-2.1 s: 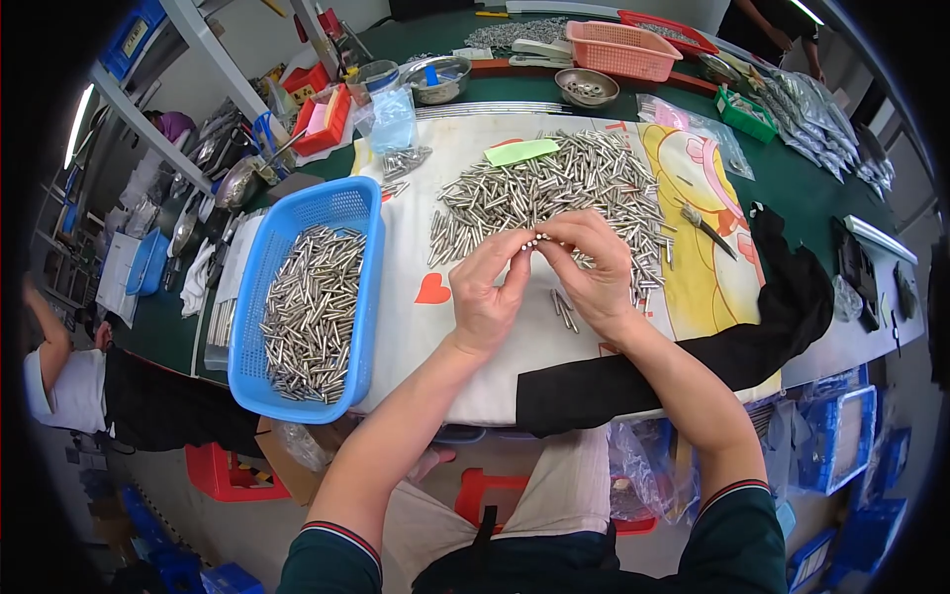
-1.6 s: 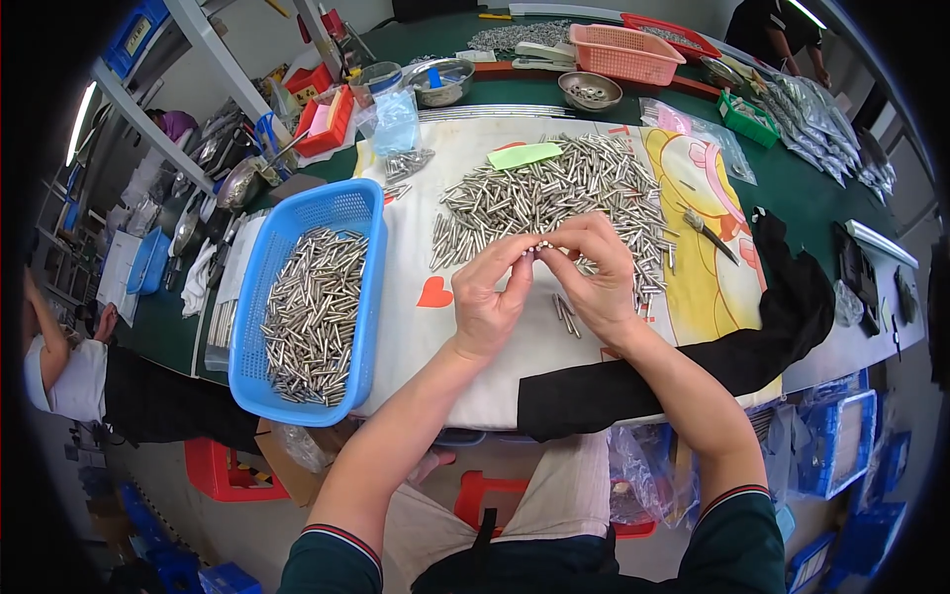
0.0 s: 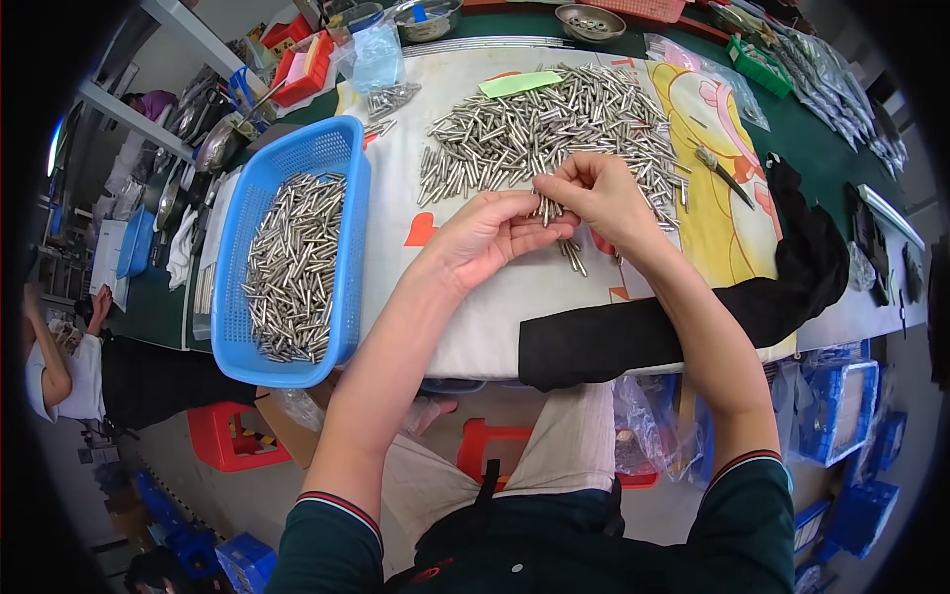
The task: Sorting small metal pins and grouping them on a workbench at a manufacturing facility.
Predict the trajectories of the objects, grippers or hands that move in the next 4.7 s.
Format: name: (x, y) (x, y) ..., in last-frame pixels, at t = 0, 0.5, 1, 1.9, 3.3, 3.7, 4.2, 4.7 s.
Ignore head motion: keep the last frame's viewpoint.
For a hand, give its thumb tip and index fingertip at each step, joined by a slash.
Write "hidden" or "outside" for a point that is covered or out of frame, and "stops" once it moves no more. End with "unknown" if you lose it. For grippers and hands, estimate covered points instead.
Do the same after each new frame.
bunch of small metal pins: (546, 206) (546, 211) (546, 209) (468, 212) hidden hidden hidden hidden
bunch of small metal pins: (572, 255) (572, 255) (572, 255) (572, 255) (577, 253) (534, 221) (516, 225) (533, 244)
left hand: (529, 195)/(547, 203) (525, 196)/(556, 203) (519, 196)/(552, 203) (468, 213)/(486, 222) (546, 246)/(560, 235) (517, 223)/(522, 212) (506, 231)/(509, 219) (512, 242)/(517, 237)
right hand: (535, 182)/(550, 196) (532, 187)/(542, 193) (534, 188)/(543, 194) (579, 125)/(592, 133) (576, 130)/(588, 136) (538, 223)/(545, 213) (590, 240)/(578, 224) (553, 211)/(558, 206)

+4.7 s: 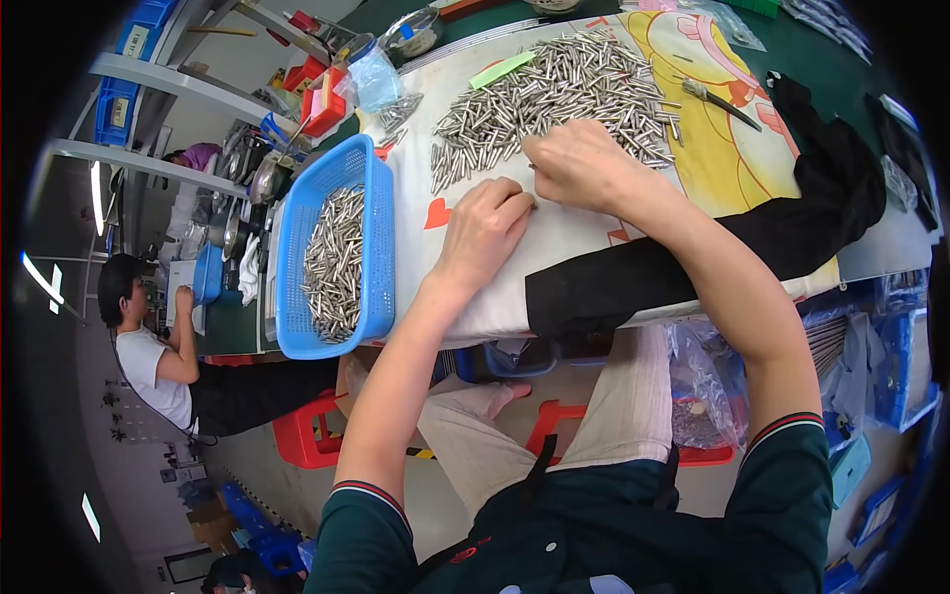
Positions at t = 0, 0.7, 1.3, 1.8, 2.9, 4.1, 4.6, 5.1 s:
bunch of small metal pins: (530, 205) hidden hidden hidden hidden hidden (509, 115) (514, 126)
left hand: (516, 208)/(518, 203) (470, 189)/(469, 186) (431, 185)/(431, 182) (455, 178)/(456, 174) (556, 225)/(553, 222) (524, 240)/(528, 234) (504, 125)/(502, 118) (510, 133)/(508, 124)
right hand: (545, 172)/(549, 167) (543, 186)/(545, 183) (556, 179)/(557, 181) (560, 179)/(552, 174) (565, 167)/(560, 167) (553, 176)/(552, 175) (525, 128)/(527, 116) (526, 137)/(521, 124)

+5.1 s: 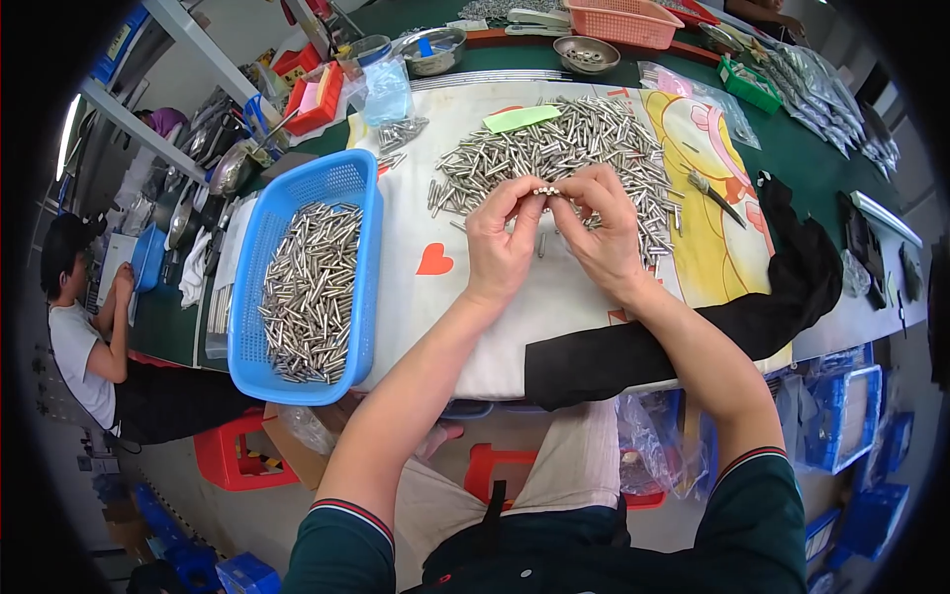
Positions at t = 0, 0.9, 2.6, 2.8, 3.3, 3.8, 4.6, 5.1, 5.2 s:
bunch of small metal pins: (545, 192) (542, 192) (545, 212) (542, 214) (540, 219) (527, 218) hidden hidden hidden
left hand: (537, 197)/(536, 187) (535, 197)/(541, 190) (530, 209)/(549, 200) (530, 211)/(549, 201) (527, 213)/(545, 207) (524, 206)/(547, 203) (252, 277)/(263, 267) (422, 271)/(415, 211) (507, 267)/(491, 205)
right hand: (551, 204)/(552, 191) (552, 207)/(554, 197) (559, 208)/(559, 210) (557, 214)/(557, 210) (550, 213)/(556, 210) (567, 184)/(571, 190) (553, 199)/(560, 199) stops

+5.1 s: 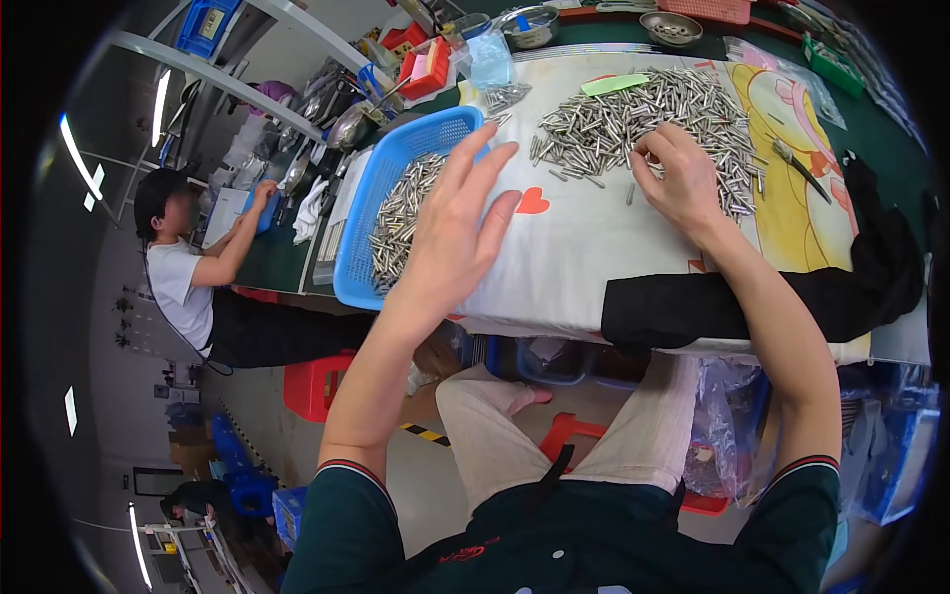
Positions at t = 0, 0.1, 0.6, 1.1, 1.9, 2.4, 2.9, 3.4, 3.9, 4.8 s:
left hand: (509, 195)/(505, 145) (588, 202)/(574, 147) (630, 183)/(599, 130) (640, 192)/(618, 141) (611, 185)/(606, 176) (612, 174)/(606, 165) (607, 165)/(608, 158) (612, 182)/(605, 176) (610, 190)/(608, 178) (598, 183)/(609, 177)
right hand: (635, 156)/(640, 156) (632, 154)/(639, 153) (640, 151)/(645, 149) (643, 152)/(647, 149) (638, 181)/(640, 173) (637, 172)/(643, 171) (633, 175)/(637, 169) (635, 178)/(637, 171) stops

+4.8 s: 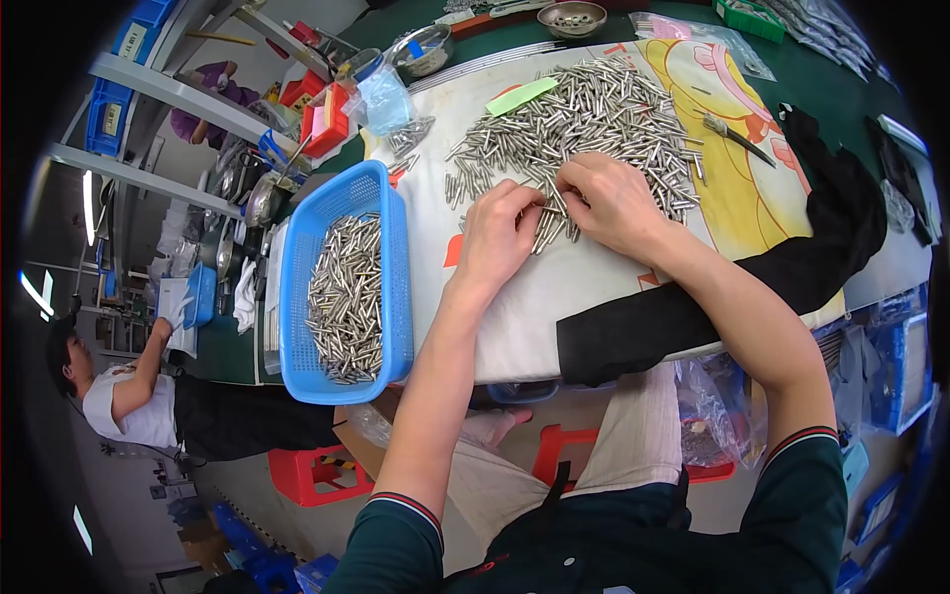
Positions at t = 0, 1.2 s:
left hand: (527, 210)/(537, 200) (516, 190)/(526, 182)
right hand: (570, 191)/(567, 189) (562, 209)/(555, 202)

